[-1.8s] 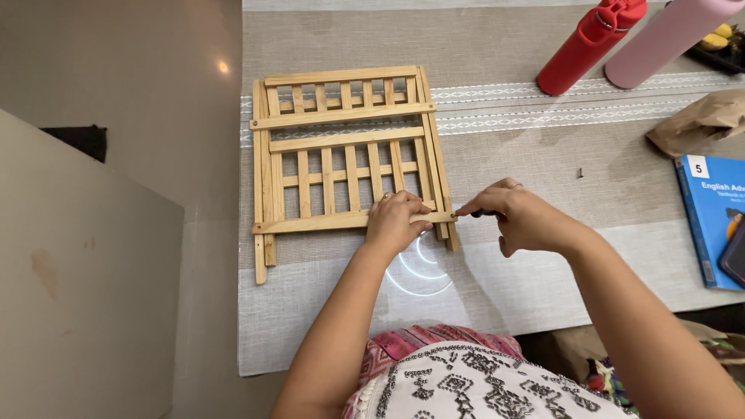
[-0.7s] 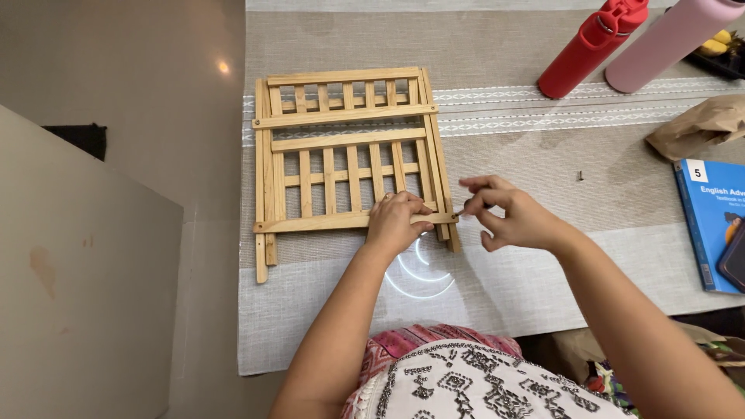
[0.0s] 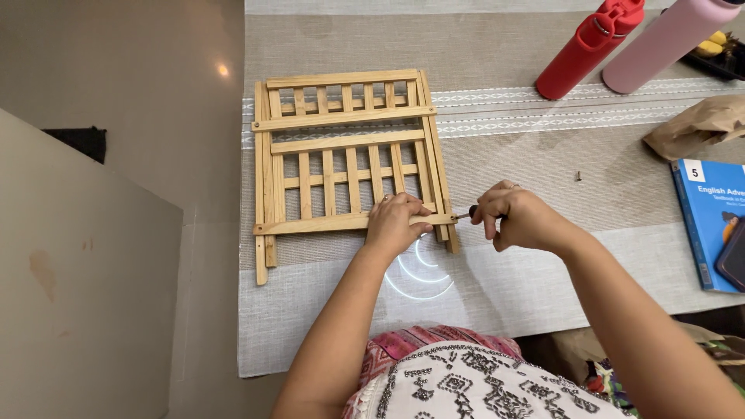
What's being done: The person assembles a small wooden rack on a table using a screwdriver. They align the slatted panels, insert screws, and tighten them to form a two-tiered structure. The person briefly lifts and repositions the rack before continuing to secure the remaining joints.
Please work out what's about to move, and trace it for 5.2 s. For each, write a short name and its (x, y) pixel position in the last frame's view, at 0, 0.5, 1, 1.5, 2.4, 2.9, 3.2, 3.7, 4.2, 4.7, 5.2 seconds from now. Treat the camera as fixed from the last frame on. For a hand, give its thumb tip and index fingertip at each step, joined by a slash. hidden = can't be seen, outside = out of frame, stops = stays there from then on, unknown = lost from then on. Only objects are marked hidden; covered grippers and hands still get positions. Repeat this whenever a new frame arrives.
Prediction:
black-handled screwdriver: (473, 213) (473, 215) (508, 205) (476, 227) (467, 221) (464, 224) (465, 223) (461, 220) (464, 223) hidden hidden
right hand: (500, 245)/(491, 236) (476, 208)/(486, 209) (513, 224)/(501, 198) (472, 234)/(477, 221) (452, 229)/(463, 217) (453, 230)/(451, 219) (457, 238)/(452, 216) (453, 230)/(466, 229) (452, 232)/(452, 210) (454, 229)/(461, 225) (453, 230)/(458, 217)

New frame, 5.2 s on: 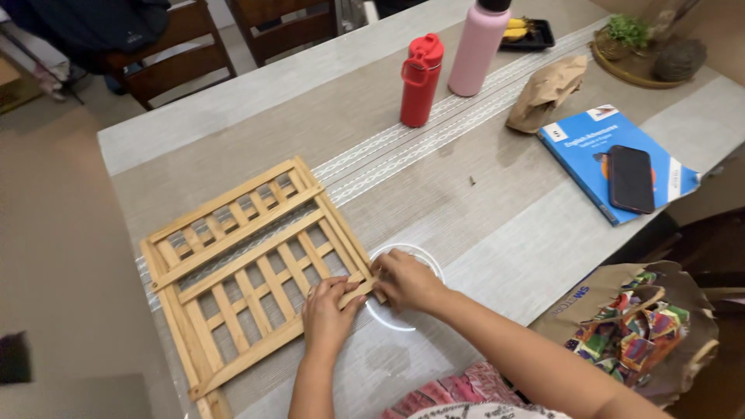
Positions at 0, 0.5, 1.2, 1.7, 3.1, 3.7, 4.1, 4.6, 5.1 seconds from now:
narrow wooden slat: (289, 334) (289, 325) (297, 322) (281, 331) (243, 230) (243, 231) (243, 229) (243, 228) (288, 330)
small metal screw: hidden hidden (380, 278) (446, 211) (469, 200) stops
left hand: (365, 299)/(354, 284) (361, 296)/(353, 282) (368, 297)/(357, 282) (346, 309)/(336, 288) (126, 292)/(121, 276) (143, 283)/(138, 289) (140, 284)/(139, 289) (136, 281)/(134, 286) (178, 407)/(171, 408)
right hand: (378, 286)/(379, 271) (375, 277)/(383, 269) (386, 275)/(383, 269) (450, 214)/(452, 212) (318, 209)/(309, 198) (331, 204)/(322, 183) (325, 192)/(323, 182) (326, 195)/(324, 186) (380, 280)/(375, 270)

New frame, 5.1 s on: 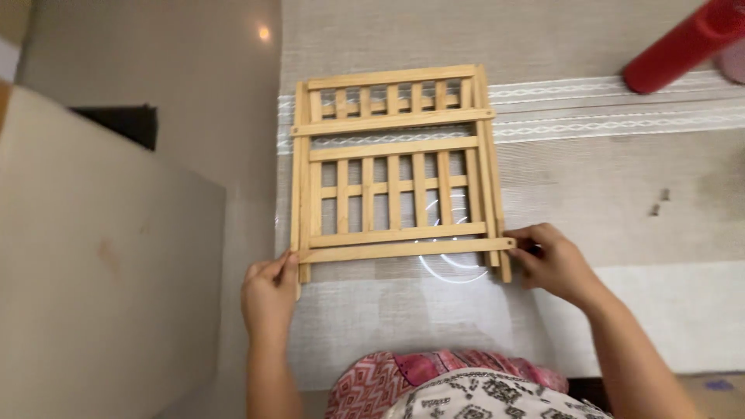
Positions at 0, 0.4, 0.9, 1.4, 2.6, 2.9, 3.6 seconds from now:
narrow wooden slat: (405, 249) (412, 242) (556, 206) outside outside stops
left hand: (294, 259)/(287, 255) (296, 236)/(294, 230) (479, 141)/(469, 131) (522, 214)/(518, 203) (480, 222)/(479, 216) (476, 225)/(477, 220) (480, 201)/(476, 196)
right hand: (511, 251)/(508, 238) (526, 262)/(526, 243) (618, 287)/(621, 270) outside (673, 215)/(675, 215) (729, 205)/(731, 202) (601, 170)/(598, 155)

